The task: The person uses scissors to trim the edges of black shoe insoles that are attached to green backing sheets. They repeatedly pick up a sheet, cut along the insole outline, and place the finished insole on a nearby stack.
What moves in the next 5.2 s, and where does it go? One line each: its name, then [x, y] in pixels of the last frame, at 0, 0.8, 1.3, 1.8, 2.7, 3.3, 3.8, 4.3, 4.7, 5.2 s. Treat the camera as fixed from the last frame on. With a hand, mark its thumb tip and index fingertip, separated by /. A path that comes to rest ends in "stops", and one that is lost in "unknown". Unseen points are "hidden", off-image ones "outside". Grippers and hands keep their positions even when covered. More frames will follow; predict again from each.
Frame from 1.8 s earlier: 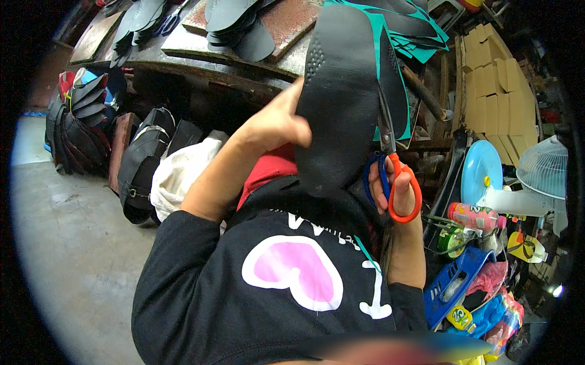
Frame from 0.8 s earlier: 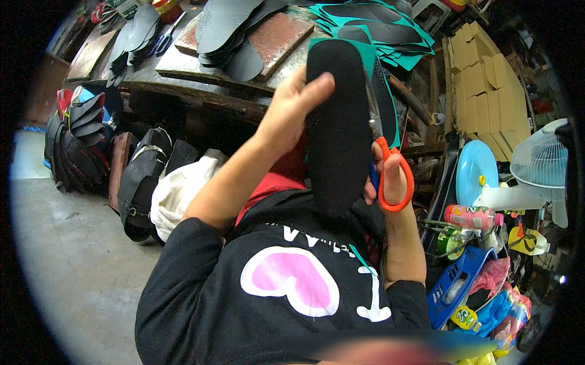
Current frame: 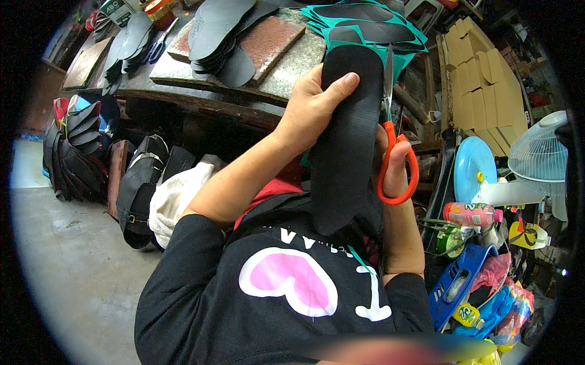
scissors with orange and blue handles: [388, 128] [392, 141] [392, 154] [385, 155] [371, 170] [412, 157] [413, 144] [448, 159] [432, 165] [364, 168]
black insole: [347, 137] [303, 137] [290, 145] [265, 95] [276, 80] [224, 12] [221, 24] stops
black insole with green backing: [374, 101] [374, 101] [374, 101] [374, 101] [374, 101] [374, 101] [360, 87] [361, 148] [329, 71] [316, 79]
left hand: [355, 75]/[357, 77] [346, 97]/[343, 95] [334, 125]/[331, 117] [320, 121]/[325, 95] [323, 118]/[320, 102] [216, 25]/[192, 11] [387, 127]/[395, 92] [375, 147]/[373, 120] [316, 80]/[309, 82] [336, 101]/[307, 79]
right hand: [415, 144]/[351, 126] [425, 157]/[371, 166] [424, 164]/[377, 180] [403, 176]/[367, 174] [385, 186]/[357, 191] [407, 165]/[399, 168] [388, 150]/[399, 149] [418, 178]/[430, 165] [423, 181]/[410, 167] [385, 187]/[338, 172]

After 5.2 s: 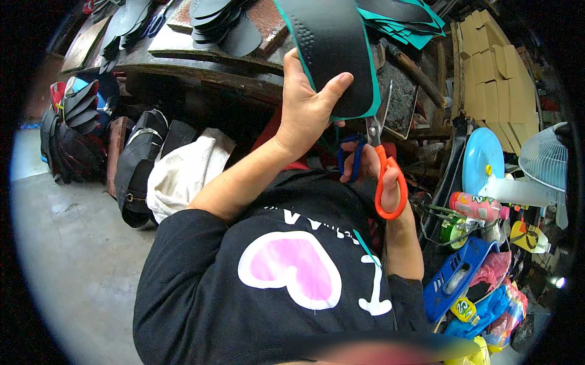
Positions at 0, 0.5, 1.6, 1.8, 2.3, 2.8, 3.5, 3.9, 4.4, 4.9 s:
scissors with orange and blue handles: [377, 148] [383, 149] [390, 143] [390, 143] [400, 131] [396, 119] [407, 118] [405, 122] [404, 139] [397, 138]
black insole with green backing: [334, 46] [339, 53] [345, 79] [343, 81] [354, 103] [345, 106] [337, 110] [314, 122] [292, 124] [302, 45]
left hand: [350, 74]/[319, 49] [352, 84]/[326, 58] [357, 88]/[330, 56] [354, 91]/[329, 58] [357, 116]/[339, 78] [348, 56]/[341, 40] [358, 62]/[357, 50] [350, 85]/[353, 71] [328, 105]/[335, 92] [334, 97]/[350, 59]
right hand: [399, 171]/[347, 150] [407, 173]/[356, 163] [413, 166]/[353, 145] [413, 163]/[352, 149] [427, 151]/[362, 138] [419, 139]/[368, 134] [439, 139]/[375, 136] [439, 143]/[373, 142] [440, 155]/[387, 167] [412, 160]/[374, 154]

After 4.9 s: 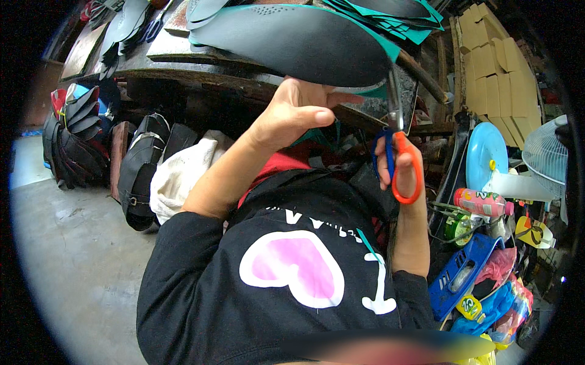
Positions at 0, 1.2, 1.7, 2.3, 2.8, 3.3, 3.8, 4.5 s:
scissors with orange and blue handles: [398, 135] [385, 144] [383, 147] [387, 150] [377, 148] [389, 147] [393, 142] [401, 119]
black insole with green backing: [297, 44] [306, 48] [317, 54] [329, 68] [326, 73] [344, 98] [349, 115] [359, 124]
left hand: [331, 95]/[346, 56] [343, 88]/[342, 76] [343, 104]/[343, 87] [344, 130]/[348, 111] [333, 77]/[319, 39] [355, 98]/[335, 56] [360, 118]/[347, 71] [368, 63]/[363, 45]
right hand: [413, 157]/[376, 152] [420, 172]/[358, 165] [415, 171]/[357, 167] [416, 169]/[362, 169] [404, 166]/[361, 166] [419, 160]/[353, 138] [422, 159]/[354, 140] [428, 137]/[368, 111]

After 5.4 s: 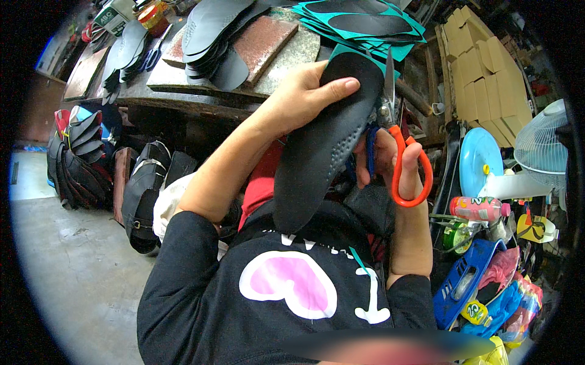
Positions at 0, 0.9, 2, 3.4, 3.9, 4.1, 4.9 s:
scissors with orange and blue handles: [391, 130] [391, 160] [372, 153] [368, 147] [367, 149] [366, 149] [419, 149]
black insole with green backing: [327, 139] [285, 150] [275, 108] [279, 57] [210, 26] stops
green sheet with black insoles: [362, 17] [362, 17] [362, 17] [362, 17] [362, 17] [362, 17] [371, 107]
left hand: [355, 81]/[352, 84] [323, 111]/[327, 113] [337, 117]/[342, 126] [303, 123]/[298, 103] [214, 16]/outside [344, 24]/outside [335, 111]/[320, 86]
right hand: [428, 150]/[359, 148] [425, 174]/[382, 190] [414, 178]/[337, 163] [390, 147]/[359, 170] [384, 151]/[356, 171] [382, 151]/[355, 170] [389, 163]/[402, 154]

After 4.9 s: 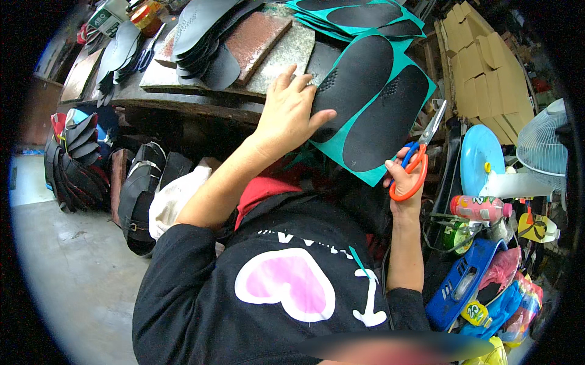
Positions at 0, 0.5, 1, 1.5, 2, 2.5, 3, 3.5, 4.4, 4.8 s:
scissors with orange and blue handles: [420, 148] [437, 169] [361, 180] [370, 168] [373, 169] [382, 155] [385, 125] [365, 45] [406, 104] [404, 119]
green sheet with black insoles: [367, 105] [333, 59] [336, 62] [348, 88] [349, 105] [349, 116] [346, 108] [328, 68] [331, 79] [328, 97]
black insole with green backing: hidden hidden hidden hidden hidden hidden hidden [364, 16] [365, 65] [365, 65]
left hand: [330, 109]/[315, 82] [299, 60]/[300, 49] [317, 81]/[312, 72] [334, 125]/[333, 115] [331, 107]/[325, 82] [340, 126]/[336, 101] [342, 118]/[340, 99] [331, 76]/[333, 62] [352, 112]/[349, 88] [358, 150]/[361, 122]
right hand: [388, 162]/[401, 153] [412, 175]/[417, 167] [379, 198]/[345, 190] [397, 182]/[352, 186] [398, 177]/[350, 183] [407, 160]/[359, 151] [407, 127]/[360, 134] [379, 36]/[340, 53] [371, 126]/[383, 111] [366, 137]/[381, 122]

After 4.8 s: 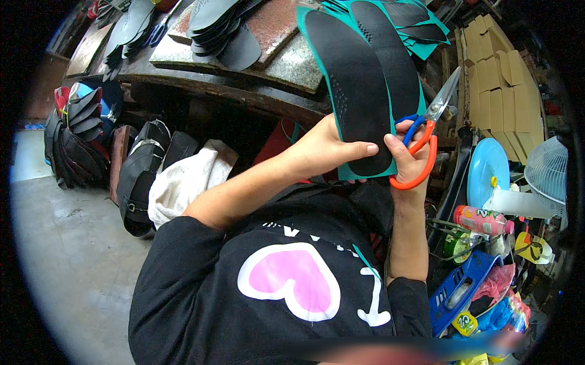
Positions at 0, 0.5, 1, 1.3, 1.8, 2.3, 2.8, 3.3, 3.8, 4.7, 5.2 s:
scissors with orange and blue handles: [426, 124] [378, 159] [377, 160] [382, 161] [383, 163] [387, 157] [383, 160] [391, 152] [395, 146] [407, 134] [409, 136]
green sheet with black insoles: [356, 91] [308, 42] [320, 57] [323, 63] [334, 77] [344, 90] [323, 73] [340, 102] [348, 117] [355, 122] [345, 133]
left hand: [378, 150]/[383, 121] [336, 71]/[332, 54] [341, 87]/[341, 70] [349, 105]/[347, 80] [357, 127]/[358, 104] [354, 131]/[354, 90] [326, 69]/[306, 40] [346, 100]/[330, 62] [349, 113]/[339, 76] [356, 85]/[356, 74] [359, 97]/[361, 89]
right hand: [386, 137]/[402, 124] [396, 182]/[354, 162] [413, 187]/[348, 185] [411, 190]/[354, 181] [409, 187]/[352, 180] [410, 175]/[359, 174] [416, 180]/[347, 160] [417, 166]/[358, 143] [421, 167]/[358, 151] [433, 159]/[372, 141] [434, 165]/[373, 149]

